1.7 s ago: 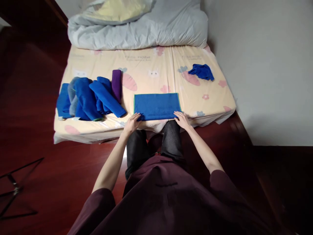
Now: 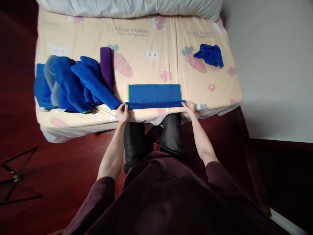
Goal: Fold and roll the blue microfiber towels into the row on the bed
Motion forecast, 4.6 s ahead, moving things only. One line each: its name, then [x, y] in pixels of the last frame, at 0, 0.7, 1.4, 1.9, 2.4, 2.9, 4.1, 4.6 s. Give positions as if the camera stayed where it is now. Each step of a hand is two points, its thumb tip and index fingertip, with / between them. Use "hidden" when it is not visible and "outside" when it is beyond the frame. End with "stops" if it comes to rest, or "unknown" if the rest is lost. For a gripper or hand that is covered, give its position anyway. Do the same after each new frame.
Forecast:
blue towel with green trim: [155, 96] [154, 97] [154, 98] [156, 98] [155, 97] [155, 95] [155, 102] [154, 102]
left hand: [128, 104]/[128, 106] [126, 104]/[127, 106] [126, 107]/[126, 107] [126, 108]/[125, 105] [136, 112]/[139, 104] [132, 107]/[138, 102] [126, 106]/[125, 108] [125, 105]/[124, 107]
right hand: [180, 101]/[184, 105] [179, 101]/[182, 103] [179, 98]/[181, 102] [183, 100]/[183, 98] [177, 108]/[172, 102] [179, 102]/[173, 98] [177, 101]/[182, 103] [177, 99]/[183, 103]

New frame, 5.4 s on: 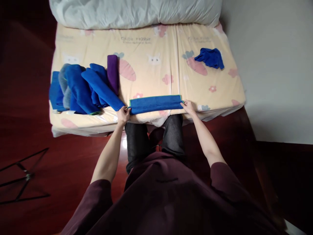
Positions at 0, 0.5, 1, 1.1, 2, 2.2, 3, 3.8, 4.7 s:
blue towel with green trim: [156, 104] [156, 104] [156, 103] [156, 103] [155, 108] [155, 107] [155, 107] [157, 106] [150, 85]
left hand: [131, 109]/[129, 109] [137, 114]/[137, 106] [135, 111]/[139, 105] [134, 112]/[139, 105] [129, 109]/[128, 109] [130, 109]/[129, 109] [142, 114]/[140, 104] [142, 104]/[140, 110] [136, 66]/[139, 69]
right hand: [179, 103]/[182, 105] [178, 108]/[175, 102] [179, 106]/[173, 102] [179, 106]/[173, 103] [177, 103]/[180, 105] [177, 102]/[180, 104] [168, 108]/[165, 103] [175, 108]/[171, 102] [164, 107]/[164, 102]

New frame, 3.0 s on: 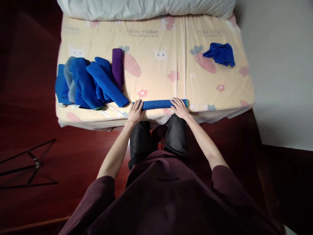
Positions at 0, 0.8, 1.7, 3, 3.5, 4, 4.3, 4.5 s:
blue towel with green trim: [159, 104] [160, 103] [153, 82] [107, 62] [110, 63] [111, 63] [109, 74] [112, 76]
left hand: [145, 111]/[144, 101] [146, 101]/[143, 106] [141, 60]/[144, 64] [116, 64]/[107, 56] [118, 64]/[109, 58] [118, 65]/[104, 52] [118, 83]/[91, 64] [118, 87]/[96, 74]
right hand: [172, 106]/[169, 100] [179, 106]/[176, 99] [168, 104]/[168, 99] [111, 91]/[118, 86] [117, 91]/[121, 87] [114, 92]/[121, 84] [125, 94]/[134, 74] [134, 99]/[140, 83]

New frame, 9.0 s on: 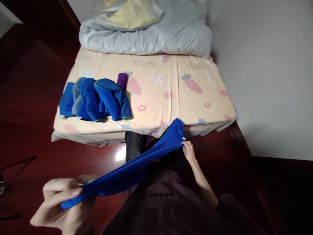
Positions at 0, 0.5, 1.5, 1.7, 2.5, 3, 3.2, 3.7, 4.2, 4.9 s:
plain royal blue towel: [147, 160] [160, 134] [178, 118] [178, 102] [172, 98] [173, 101] [173, 104] [176, 100] stops
left hand: [106, 196]/[104, 189] [68, 130]/[71, 120] [116, 102]/[114, 103] [124, 81]/[123, 83] [135, 110]/[136, 111] [135, 118]/[137, 120] [134, 122]/[137, 123] [164, 110]/[162, 104] [164, 110]/[162, 105] [185, 110]/[183, 104]
right hand: [185, 146]/[179, 144] [229, 124]/[227, 124] [242, 109]/[239, 110] [234, 93]/[233, 93] [209, 112]/[206, 110] [209, 118]/[206, 116] [209, 120]/[206, 120] [163, 108]/[160, 103] [182, 108]/[181, 103] [201, 108]/[203, 104]

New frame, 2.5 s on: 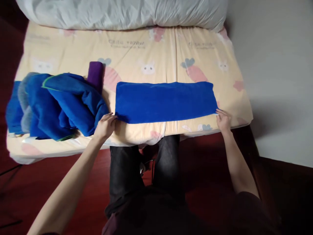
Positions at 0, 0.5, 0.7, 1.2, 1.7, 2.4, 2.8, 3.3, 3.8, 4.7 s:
plain royal blue towel: [166, 102] [167, 106] [167, 109] [170, 107] stops
left hand: [115, 118]/[118, 118] [116, 129]/[121, 129] [116, 134]/[121, 134] [157, 115]/[155, 106] [156, 116]/[154, 107] [185, 115]/[183, 105] [162, 112]/[160, 103] [128, 111]/[121, 107] [182, 108]/[182, 100] [130, 95]/[126, 88]
right hand: [218, 115]/[213, 112] [217, 123]/[213, 120] [217, 126]/[213, 125] [155, 113]/[151, 105] [181, 111]/[181, 103] [207, 109]/[209, 103] [208, 110]/[211, 104] [207, 110]/[210, 104] [208, 111]/[210, 103] [162, 104]/[160, 93]

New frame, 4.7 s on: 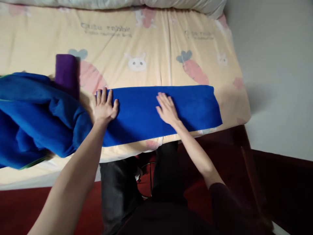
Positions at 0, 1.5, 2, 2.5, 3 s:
left hand: [118, 99]/[111, 89] [120, 166]/[111, 153] [121, 173]/[115, 162] [121, 173]/[115, 162] [122, 171]/[121, 161]
right hand: [158, 108]/[154, 95] [209, 132]/[212, 121] [167, 175]/[163, 166] [167, 156]/[167, 147] [167, 141]/[167, 133]

